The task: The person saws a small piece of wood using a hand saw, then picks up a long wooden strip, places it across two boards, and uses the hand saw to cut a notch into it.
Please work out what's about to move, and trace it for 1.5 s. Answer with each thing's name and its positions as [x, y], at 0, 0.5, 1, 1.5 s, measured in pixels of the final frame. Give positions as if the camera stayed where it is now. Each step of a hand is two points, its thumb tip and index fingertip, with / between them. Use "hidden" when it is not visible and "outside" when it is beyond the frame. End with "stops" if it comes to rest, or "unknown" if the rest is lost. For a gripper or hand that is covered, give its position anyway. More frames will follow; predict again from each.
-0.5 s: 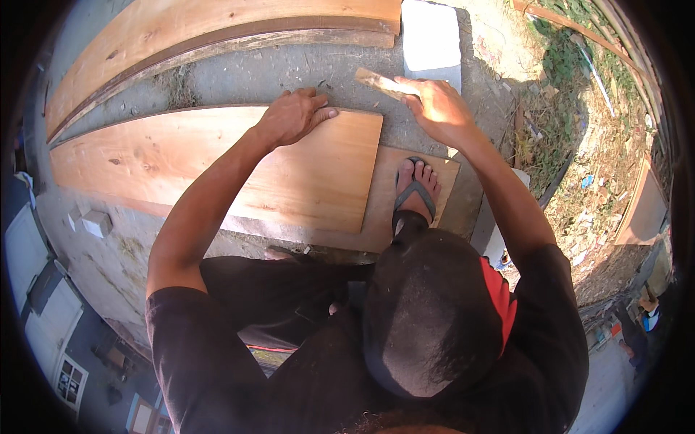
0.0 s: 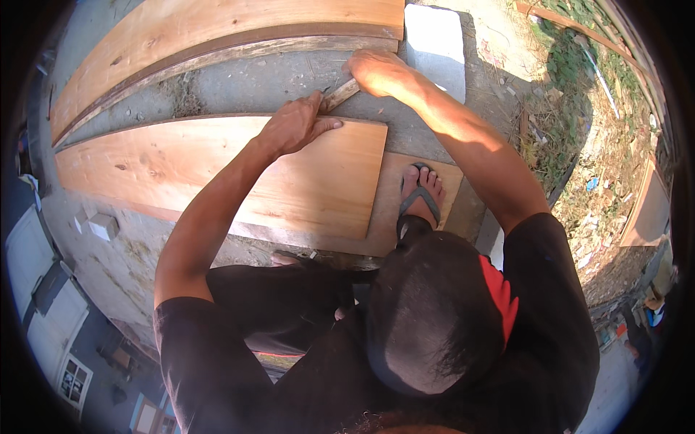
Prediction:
short wooden stick: [347, 90] [359, 95] [361, 92] [368, 81]
left hand: [340, 121]/[317, 112] [338, 121]/[323, 107] [322, 121]/[306, 119] [322, 117]/[310, 112]
right hand: [368, 75]/[358, 74] [369, 86]/[356, 85] [365, 93]/[359, 93] [402, 86]/[393, 73]

